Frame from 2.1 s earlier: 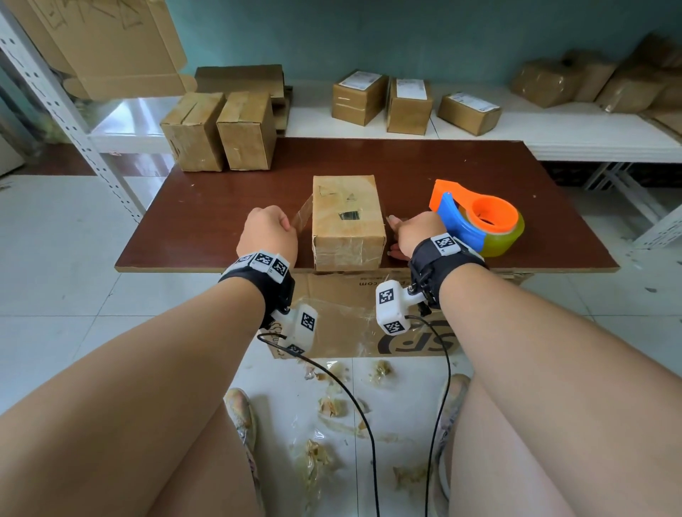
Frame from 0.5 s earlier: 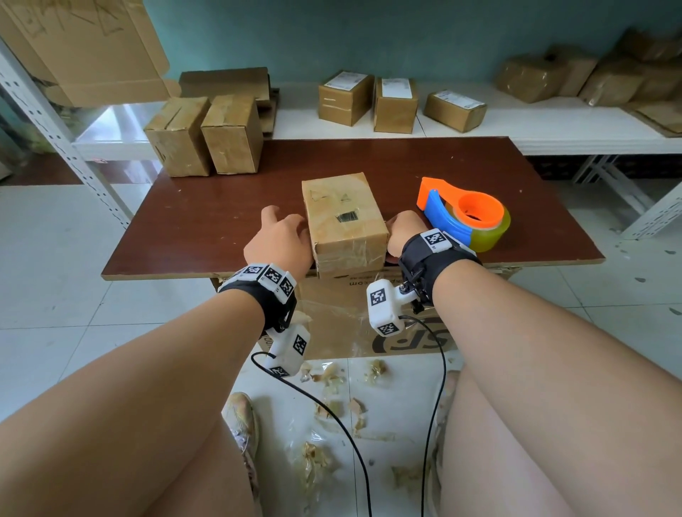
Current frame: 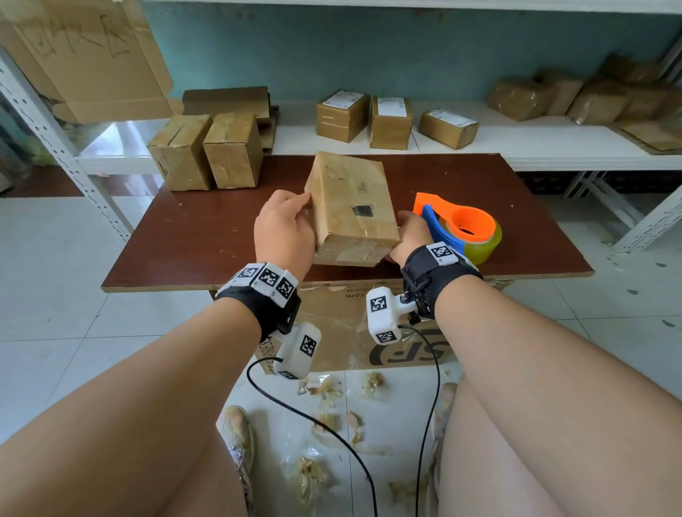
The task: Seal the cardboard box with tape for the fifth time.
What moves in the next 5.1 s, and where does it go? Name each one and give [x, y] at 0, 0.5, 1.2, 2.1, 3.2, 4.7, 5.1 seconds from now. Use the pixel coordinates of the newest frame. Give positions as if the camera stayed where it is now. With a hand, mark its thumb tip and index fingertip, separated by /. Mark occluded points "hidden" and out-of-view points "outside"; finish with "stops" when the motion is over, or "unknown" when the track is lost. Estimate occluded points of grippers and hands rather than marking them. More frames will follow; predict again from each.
taped cardboard box with black mark: [351, 209] [349, 199] [315, 182] [326, 180] [344, 182] [341, 195] [315, 206]
left hand: [296, 207]/[308, 196] [328, 189]/[325, 215] [308, 192]/[232, 185] [341, 205]/[284, 149] [309, 166]/[290, 184] [310, 176]/[313, 211] [315, 177]/[285, 206]
right hand: [383, 240]/[385, 223] [383, 230]/[382, 242] [338, 166]/[350, 187] [336, 187]/[345, 221] [344, 170]/[402, 140] [339, 180]/[371, 166] [344, 174]/[345, 181]

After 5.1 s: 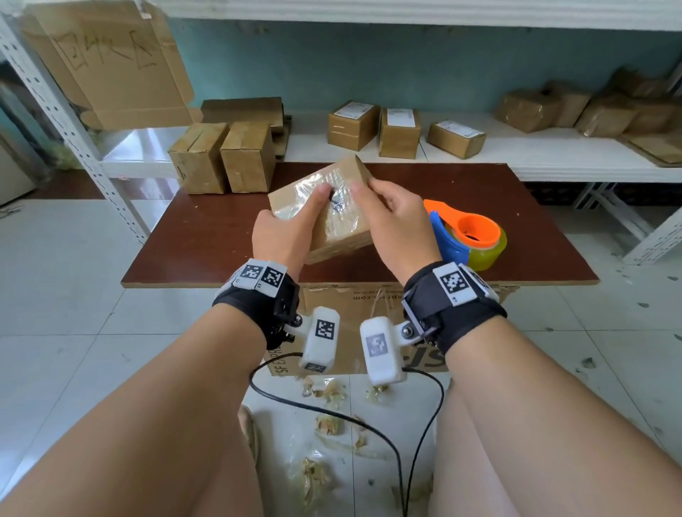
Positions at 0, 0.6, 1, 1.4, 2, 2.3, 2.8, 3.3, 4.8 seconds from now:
taped cardboard box with black mark: [325, 209] [324, 210] [341, 205] [320, 202] [363, 210] [348, 196] [334, 190] [334, 193] [331, 199]
left hand: [327, 181]/[297, 208] [332, 180]/[284, 201] [281, 175]/[293, 206] [300, 172]/[282, 216] [342, 202]/[302, 177] [276, 170]/[297, 194] [332, 190]/[285, 158] [329, 188]/[295, 160] [318, 183]/[313, 172]
right hand: [354, 178]/[355, 185] [348, 203]/[359, 181] [323, 247]/[389, 172] [324, 210]/[359, 159] [349, 191]/[398, 199] [390, 173]/[399, 227] [368, 176]/[371, 226] [335, 188]/[368, 208] [342, 200]/[363, 243]

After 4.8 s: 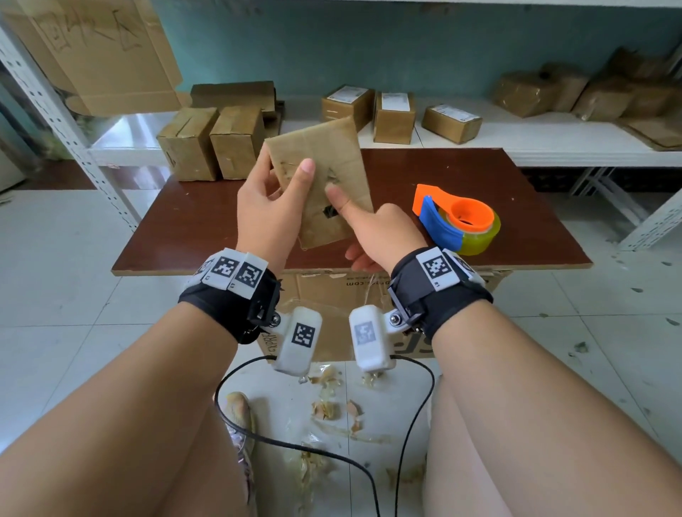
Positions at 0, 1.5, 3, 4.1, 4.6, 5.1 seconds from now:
taped cardboard box with black mark: [321, 181] [338, 189] [327, 186] [329, 160] [332, 176] [352, 152]
left hand: [307, 164]/[302, 154] [353, 184]/[319, 165] [325, 173]/[313, 168] [304, 166]/[297, 188] [325, 184]/[323, 207] [324, 177]/[315, 146]
right hand: [331, 182]/[354, 227] [331, 222]/[378, 248] [336, 166]/[362, 190] [336, 195]/[368, 158] [341, 178]/[386, 170] [350, 189]/[364, 178]

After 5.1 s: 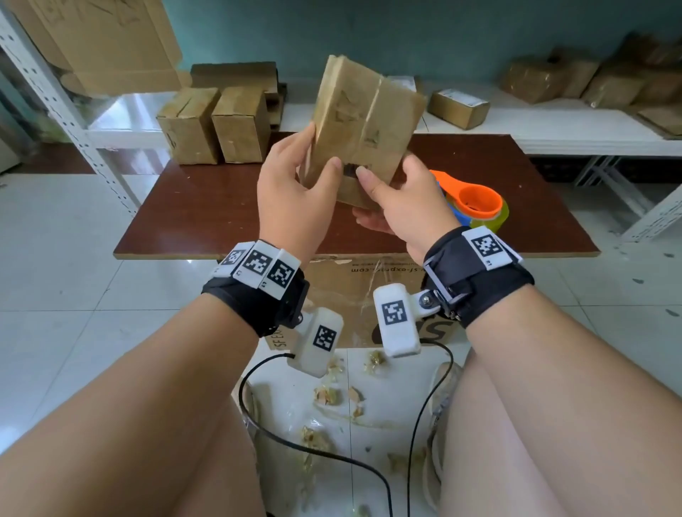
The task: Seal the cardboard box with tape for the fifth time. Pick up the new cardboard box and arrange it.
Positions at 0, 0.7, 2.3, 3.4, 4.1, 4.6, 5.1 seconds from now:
taped cardboard box with black mark: [362, 131] [355, 169] [408, 128] [407, 122] stops
cardboard box with small punctures: [241, 125] [241, 125] [241, 125] [241, 125] [259, 99] [271, 112] [292, 122]
left hand: [333, 157]/[323, 125] [331, 162]/[344, 152] [384, 106]/[387, 127] [246, 169]/[238, 171] [256, 135]/[256, 117] [261, 134]/[246, 111] [255, 120]/[256, 104]
right hand: [359, 170]/[373, 160] [366, 139]/[375, 146] [421, 133]/[418, 125] [295, 164]/[306, 171] [271, 126]/[273, 124] [281, 121]/[283, 114] [296, 101]/[303, 113]

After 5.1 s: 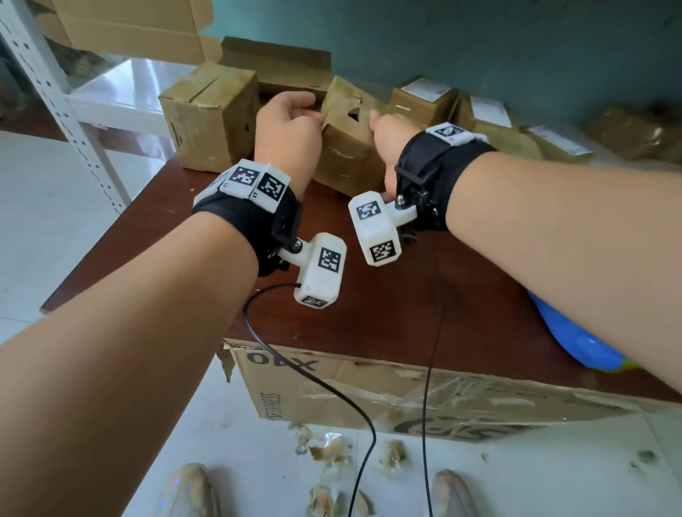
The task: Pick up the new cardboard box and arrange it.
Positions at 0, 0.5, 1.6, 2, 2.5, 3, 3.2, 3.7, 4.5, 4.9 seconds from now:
cardboard box with small punctures: [350, 136] [462, 229] [414, 254] [410, 267] [390, 265] [391, 271] [389, 270] [380, 270] [399, 279] [411, 281]
left hand: [308, 129]/[313, 105] [477, 143]/[466, 214] [389, 235]/[387, 258] [383, 290]/[378, 291] [361, 253]/[354, 231] [361, 249]/[344, 240] [360, 248]/[342, 238] [354, 254]/[330, 240] [363, 260]/[358, 260] [373, 261]/[371, 257]
right hand: [373, 113]/[372, 130] outside/[504, 203] [527, 227]/[477, 258] [468, 285]/[493, 250] [473, 276]/[464, 241] [438, 292]/[456, 260] [428, 279]/[446, 272] [435, 258]/[449, 284] [454, 234]/[492, 282] [491, 253]/[479, 275]

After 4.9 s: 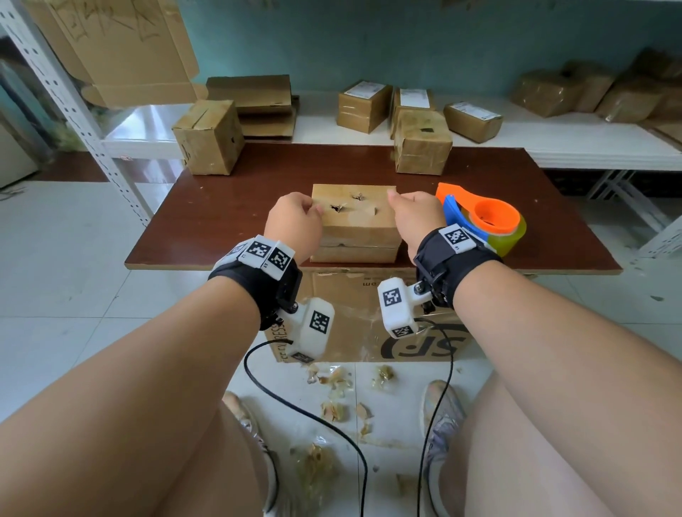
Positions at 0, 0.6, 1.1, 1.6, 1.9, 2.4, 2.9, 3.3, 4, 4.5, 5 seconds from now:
cardboard box with small punctures: [355, 222] [362, 224] [361, 221] [359, 224] [352, 225] [345, 226] [351, 212] [354, 190] [309, 194] [311, 204] [322, 219]
left hand: [313, 201]/[316, 202] [318, 207]/[320, 209] [368, 214]/[323, 209] [343, 199]/[320, 208] [337, 186]/[310, 213] [327, 200]/[305, 211] [331, 193]/[311, 197] [339, 186]/[315, 175] [301, 165]/[256, 185] [289, 173]/[272, 204] [294, 189]/[281, 209]
right hand: [386, 186]/[387, 204] [368, 195]/[401, 198] [386, 194]/[404, 198] [383, 194]/[400, 197] [368, 195]/[392, 197] [357, 203]/[386, 204] [375, 183]/[401, 184] [372, 172]/[404, 182] [318, 205]/[350, 154] [313, 209]/[348, 179] [336, 199]/[362, 201]

